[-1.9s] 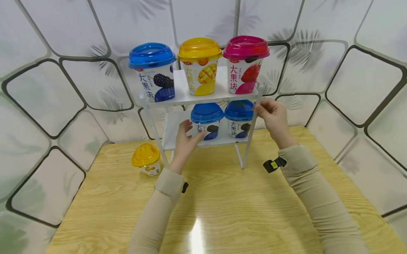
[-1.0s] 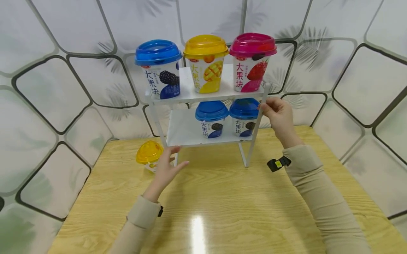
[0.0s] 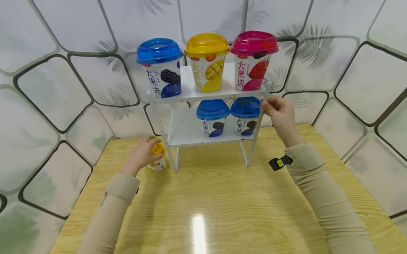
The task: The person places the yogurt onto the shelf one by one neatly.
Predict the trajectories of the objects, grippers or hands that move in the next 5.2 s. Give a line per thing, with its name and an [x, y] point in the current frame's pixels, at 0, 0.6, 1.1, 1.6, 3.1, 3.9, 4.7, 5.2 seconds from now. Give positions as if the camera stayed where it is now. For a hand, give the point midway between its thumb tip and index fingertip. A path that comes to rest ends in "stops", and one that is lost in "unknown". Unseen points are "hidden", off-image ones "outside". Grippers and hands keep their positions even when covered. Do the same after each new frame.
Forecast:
yellow-lidded mango yogurt cup: [155, 155] [155, 155] [153, 158] [154, 159] [153, 161] [150, 161] [153, 159] [154, 159]
left hand: [162, 148] [161, 151] [158, 148] [156, 147] [153, 153] [146, 167] [157, 160] [158, 158]

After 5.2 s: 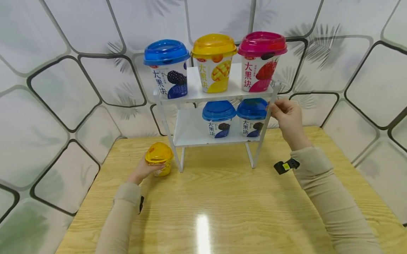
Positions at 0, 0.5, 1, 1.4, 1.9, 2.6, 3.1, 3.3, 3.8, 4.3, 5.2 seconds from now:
yellow-lidded mango yogurt cup: [160, 159] [152, 161] [153, 162] [171, 159] [184, 142] [188, 133] [188, 130] [188, 129] [187, 129] [187, 129] [186, 125]
left hand: [164, 158] [155, 160] [158, 166] [173, 161] [185, 144] [190, 136] [190, 133] [189, 133] [187, 136] [183, 142] [200, 144]

